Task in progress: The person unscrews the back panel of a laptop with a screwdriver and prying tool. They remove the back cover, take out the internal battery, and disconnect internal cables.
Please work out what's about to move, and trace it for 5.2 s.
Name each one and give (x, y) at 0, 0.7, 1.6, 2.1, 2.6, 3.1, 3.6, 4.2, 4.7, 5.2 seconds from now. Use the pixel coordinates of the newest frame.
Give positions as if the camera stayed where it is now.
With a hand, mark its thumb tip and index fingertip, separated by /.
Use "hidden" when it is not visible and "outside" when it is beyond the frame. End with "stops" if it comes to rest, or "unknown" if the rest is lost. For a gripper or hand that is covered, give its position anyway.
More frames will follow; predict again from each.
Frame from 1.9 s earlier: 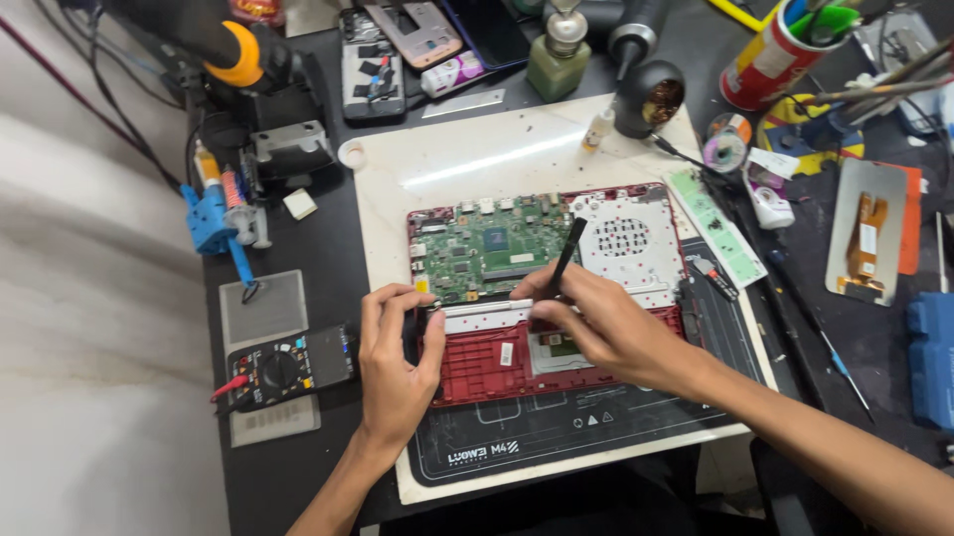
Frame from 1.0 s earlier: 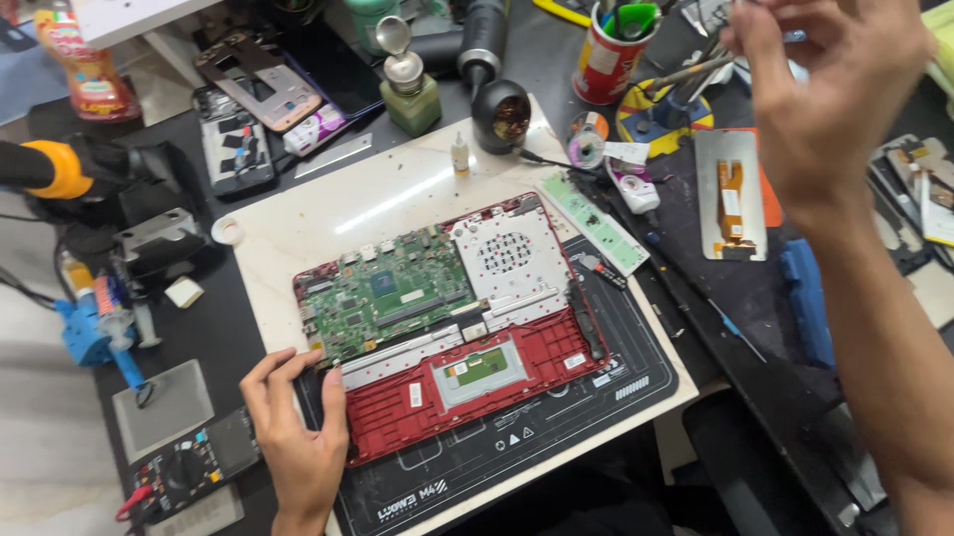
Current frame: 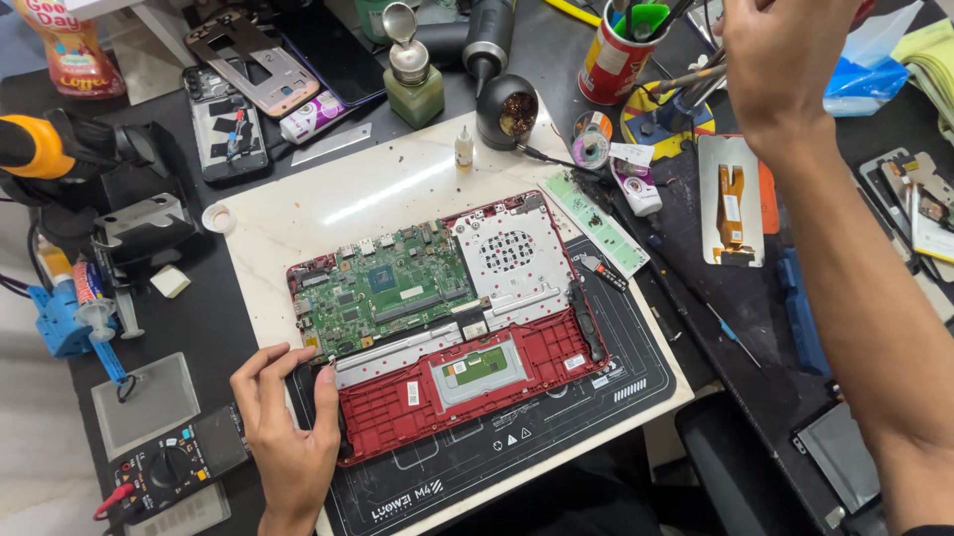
dark precision screwdriver: hidden hidden (641, 233) (331, 202) (242, 227) (234, 231) (234, 240) (186, 257) (187, 267) (180, 269)
left hand: (326, 373)/(308, 353) (331, 375)/(312, 355) (291, 335)/(291, 324) (274, 321)/(279, 300) stops
right hand: outside/(738, 24) (671, 112)/(685, 107) (651, 271)/(653, 240) (352, 246)/(326, 136) (272, 256)/(225, 179) (264, 260)/(213, 185) (235, 270)/(228, 209) (204, 263)/(188, 224) (181, 270)/(164, 227) (196, 284)/(166, 249)

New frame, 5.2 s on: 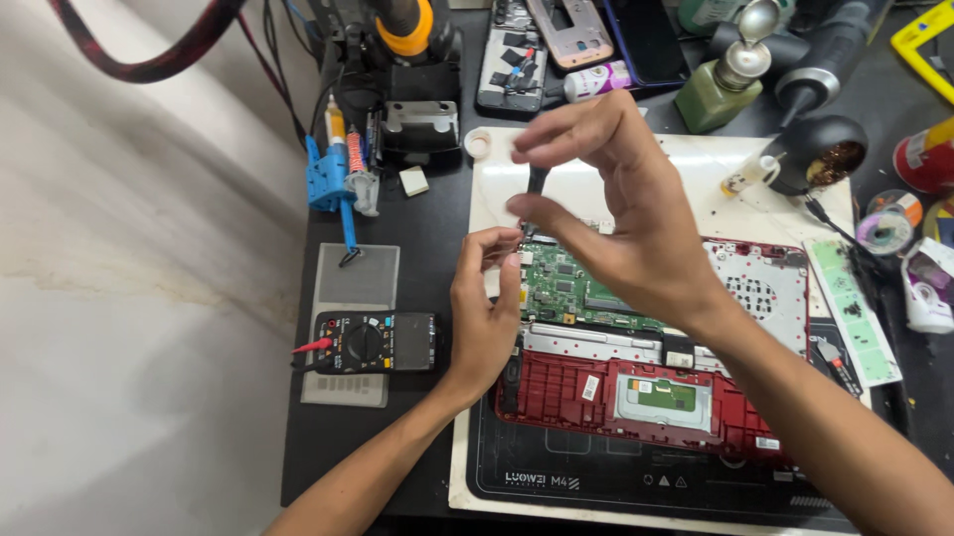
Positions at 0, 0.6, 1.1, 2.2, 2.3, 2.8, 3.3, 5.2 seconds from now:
dark precision screwdriver: (535, 185) (533, 189) (529, 190) outside outside hidden hidden hidden
left hand: (514, 256)/(515, 238) (517, 262)/(514, 237) (518, 263)/(514, 238) (562, 291)/(571, 286) (586, 304)/(598, 299) (811, 355)/(821, 351) (850, 352)/(865, 347) (528, 235)/(533, 222)
right hand: (531, 202)/(544, 162) (529, 210)/(545, 165) (537, 213)/(551, 166) (942, 273)/outside outside (939, 381)/(949, 350) (944, 381)/(953, 359) (940, 170)/(930, 127)

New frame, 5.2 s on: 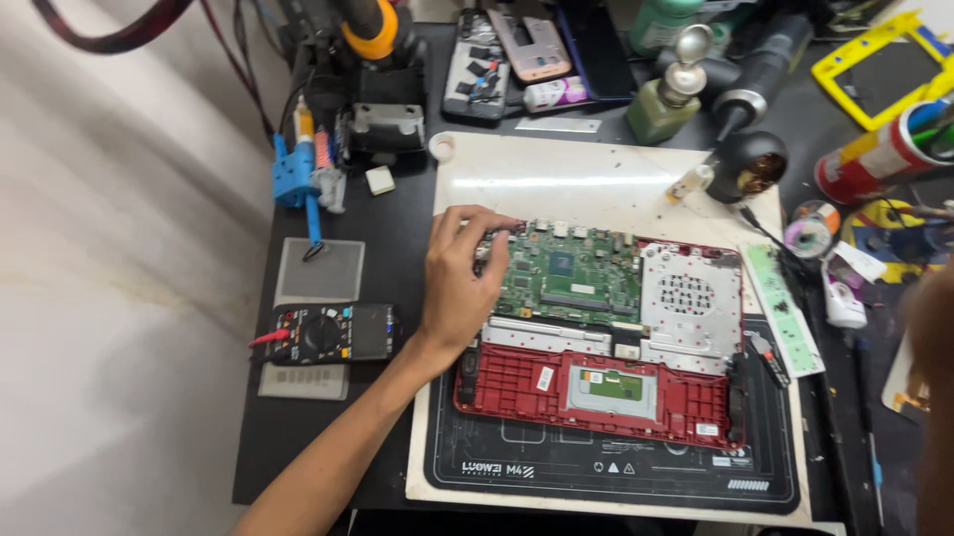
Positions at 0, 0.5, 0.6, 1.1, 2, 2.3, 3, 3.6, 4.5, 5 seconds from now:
black prying tool: hidden (543, 237) (537, 238) hidden hidden hidden hidden hidden (642, 266) (665, 246)
left hand: (503, 237)/(508, 225) (504, 245)/(506, 221) (506, 245)/(505, 219) (507, 247)/(499, 217) (509, 246)/(503, 219) (510, 246)/(501, 221) (508, 245)/(501, 221) (511, 246)/(504, 222) (520, 245)/(515, 232) (513, 221)/(528, 215)
right hand: (863, 179)/(852, 140) (558, 254)/(544, 233) (552, 253)/(538, 231) (548, 252)/(536, 235) (544, 248)/(537, 240) (543, 245)/(533, 239) (547, 244)/(535, 237) (541, 234)/(534, 232) (650, 281)/(646, 264) (671, 263)/(671, 252)

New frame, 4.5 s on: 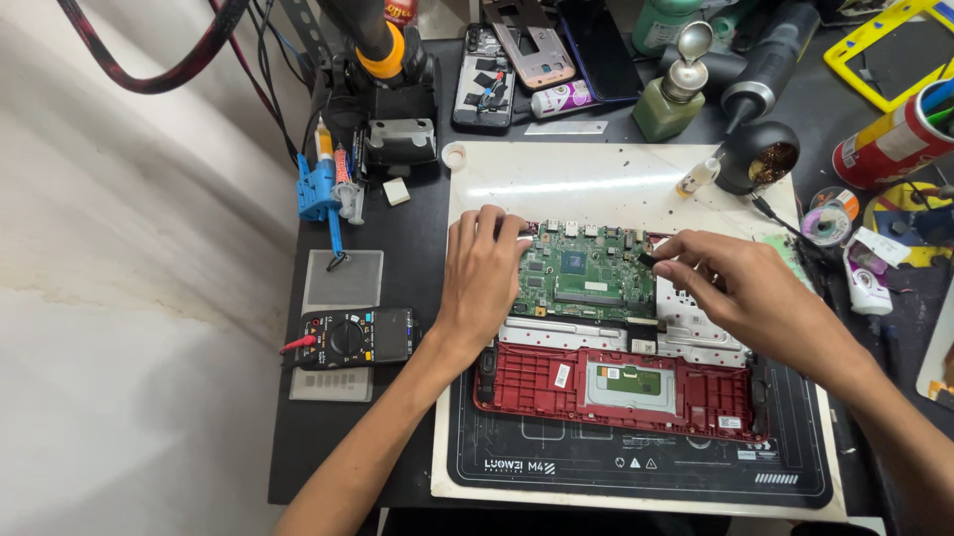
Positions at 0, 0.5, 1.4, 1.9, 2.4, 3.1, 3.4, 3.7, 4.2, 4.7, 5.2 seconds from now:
black prying tool: (650, 258) (672, 237) outside outside outside hidden hidden hidden hidden hidden hidden
thin pick tool with blue band: hidden hidden (917, 418) (917, 418) (917, 418) (936, 418) outside outside outside outside outside
left hand: (527, 242)/(521, 230) (520, 219)/(534, 213) (594, 248)/(582, 221) (670, 298)/(662, 266) (676, 318)/(667, 287) (668, 323)/(663, 301) (684, 331)/(682, 309) (702, 340)/(703, 320) (690, 345)/(689, 328) (673, 354)/(672, 339) (670, 355)/(669, 339)
right hand: (658, 273)/(655, 255) (679, 253)/(679, 243) outside outside outside (893, 357)/(929, 322) outside outside outside outside outside

